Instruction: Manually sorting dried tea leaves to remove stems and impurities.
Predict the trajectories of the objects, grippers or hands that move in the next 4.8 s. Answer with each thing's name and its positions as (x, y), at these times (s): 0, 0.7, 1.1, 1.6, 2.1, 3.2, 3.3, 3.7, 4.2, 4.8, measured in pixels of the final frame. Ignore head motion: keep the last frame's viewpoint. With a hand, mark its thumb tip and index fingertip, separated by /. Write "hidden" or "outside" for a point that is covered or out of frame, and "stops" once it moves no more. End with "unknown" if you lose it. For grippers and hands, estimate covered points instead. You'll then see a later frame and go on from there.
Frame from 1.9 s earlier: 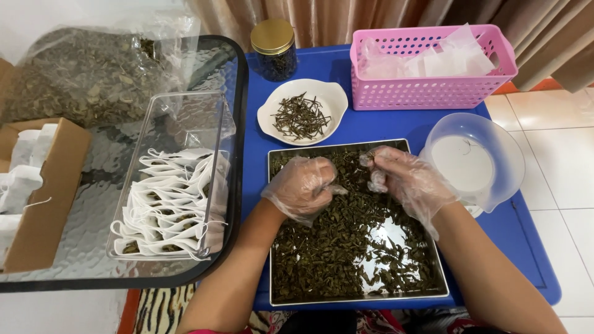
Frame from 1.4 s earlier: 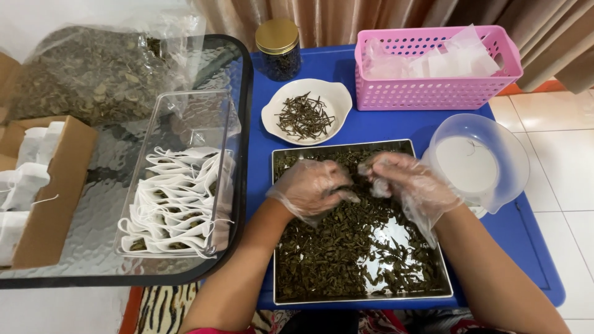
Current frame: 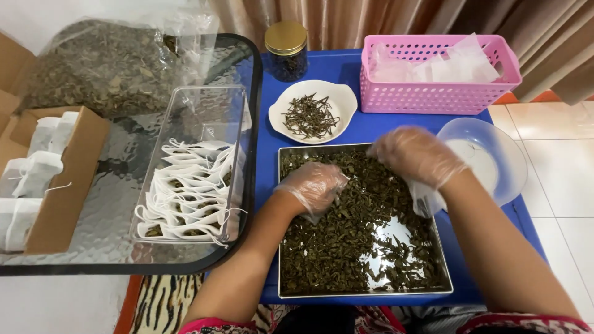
left hand: (335, 188)/(342, 192) (322, 184)/(339, 186) (340, 203)/(347, 178) (329, 189)/(335, 186) (340, 171)/(338, 168) (323, 167)/(348, 160) (324, 166)/(346, 154) (340, 158)/(344, 153) (342, 167)/(339, 171) (338, 157)/(335, 163)
right hand: (379, 157)/(383, 165) (375, 196)/(376, 182) (367, 199)/(356, 180) (393, 166)/(376, 140) (375, 197)/(368, 192) (380, 161)/(378, 151) (377, 162)/(376, 155) (350, 207)/(347, 193) (381, 184)/(369, 177) (361, 168)/(366, 173)

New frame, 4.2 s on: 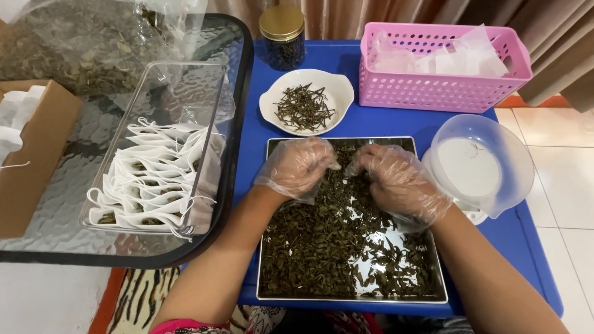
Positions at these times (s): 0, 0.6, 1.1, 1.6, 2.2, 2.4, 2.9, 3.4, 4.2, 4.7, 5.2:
left hand: (331, 162)/(327, 166) (328, 150)/(324, 157) (326, 205)/(325, 181) (334, 191)/(328, 187) (331, 166)/(320, 166) (340, 165)/(328, 165) (352, 188)/(346, 172) (334, 196)/(343, 181) (318, 191)/(344, 182) (303, 130)/(312, 122) (275, 112)/(304, 123)
right hand: (373, 182)/(361, 174) (353, 164)/(358, 170) (360, 181)/(344, 183) (340, 206)/(342, 203) (354, 168)/(350, 178) (359, 166)/(351, 173) (358, 166)/(345, 169) (362, 159)/(350, 158) (331, 86)/(324, 59) (308, 194)/(300, 178) (318, 257)/(310, 219)

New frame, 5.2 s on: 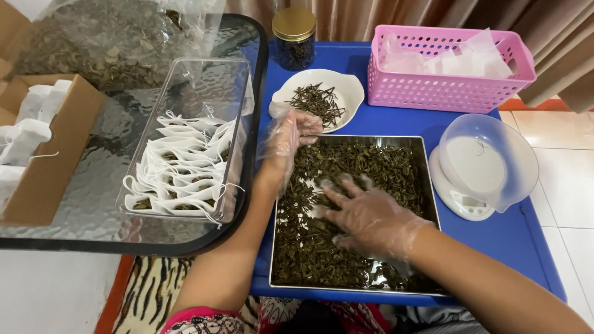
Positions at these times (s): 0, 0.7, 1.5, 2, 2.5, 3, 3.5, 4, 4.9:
left hand: (287, 109)/(315, 120) (284, 106)/(311, 118) (288, 106)/(313, 118) (340, 144)/(344, 142) (352, 174)/(350, 171) (352, 184)/(340, 178) (347, 174)/(345, 174) (350, 166)/(346, 179) (354, 165)/(351, 161)
right hand: (331, 246)/(321, 210) (329, 207)/(330, 212) (330, 174)/(334, 178) (375, 149)/(375, 150) (367, 150)/(368, 147) (369, 148)/(368, 151) (355, 189)/(359, 180) (357, 176)/(361, 174) (360, 159)/(357, 166)

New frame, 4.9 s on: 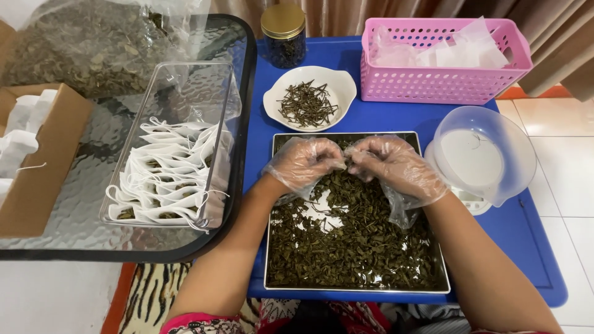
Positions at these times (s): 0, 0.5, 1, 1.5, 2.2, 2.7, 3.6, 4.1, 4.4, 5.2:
left hand: (346, 164)/(343, 160) (344, 166)/(341, 161) (342, 165)/(340, 159) (333, 154)/(325, 150) (323, 174)/(321, 174) (336, 158)/(331, 158) (334, 151)/(334, 150) (341, 160)/(336, 158) (341, 162)/(335, 159) (334, 148)/(343, 144)
right hand: (351, 159)/(349, 165) (354, 154)/(349, 157) (350, 168)/(343, 162) (364, 143)/(365, 140) (370, 138)/(372, 134) (362, 147)/(361, 143) (355, 153)/(350, 147) (351, 156)/(345, 150) (352, 155)/(345, 148) (354, 150)/(353, 142)

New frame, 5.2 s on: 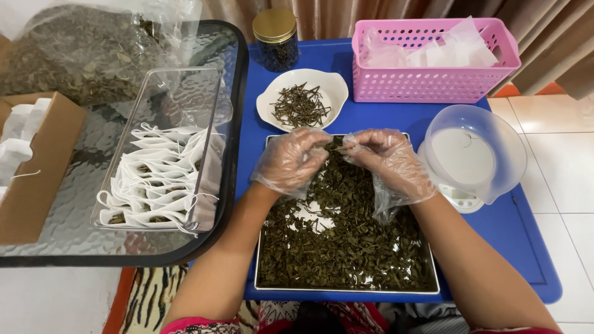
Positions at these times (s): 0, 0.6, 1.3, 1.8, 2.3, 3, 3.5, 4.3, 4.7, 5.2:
left hand: (326, 151)/(334, 146) (321, 179)/(321, 172) (305, 151)/(316, 152) (293, 140)/(306, 139) (293, 140)/(306, 136) (291, 142)/(305, 137) (291, 142)/(305, 139) (296, 134)/(306, 136) (299, 133)/(309, 133) (304, 149)/(319, 143)
right hand: (346, 152)/(344, 144) (373, 124)/(375, 114) (340, 115)/(329, 96) (292, 219)/(294, 215) (297, 195)/(299, 202) (303, 182)/(299, 181) (309, 187)/(313, 196) (318, 168)/(308, 160) (302, 189)/(304, 191) (315, 161)/(321, 155)

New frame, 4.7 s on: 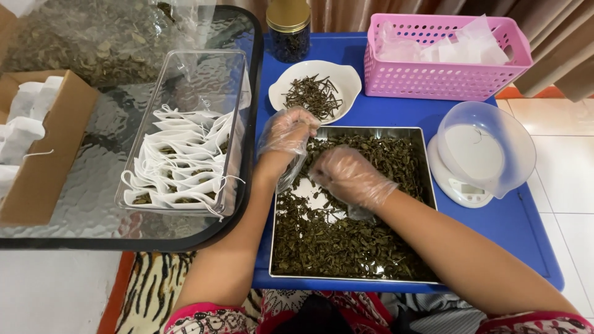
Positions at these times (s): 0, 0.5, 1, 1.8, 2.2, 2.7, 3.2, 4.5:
left hand: (314, 121)/(323, 122) (320, 136)/(335, 132) (331, 141)/(338, 141) (338, 146)/(340, 143) (340, 135)/(338, 127) (344, 141)/(336, 130) (323, 139)/(315, 143) (316, 131)/(317, 139)
right hand: (314, 178)/(316, 181) (330, 150)/(335, 144) (356, 129)/(352, 130) (362, 133)/(356, 123) (358, 130)/(349, 130) (341, 132)/(340, 137) (360, 82)/(358, 88) (309, 272)/(282, 246)

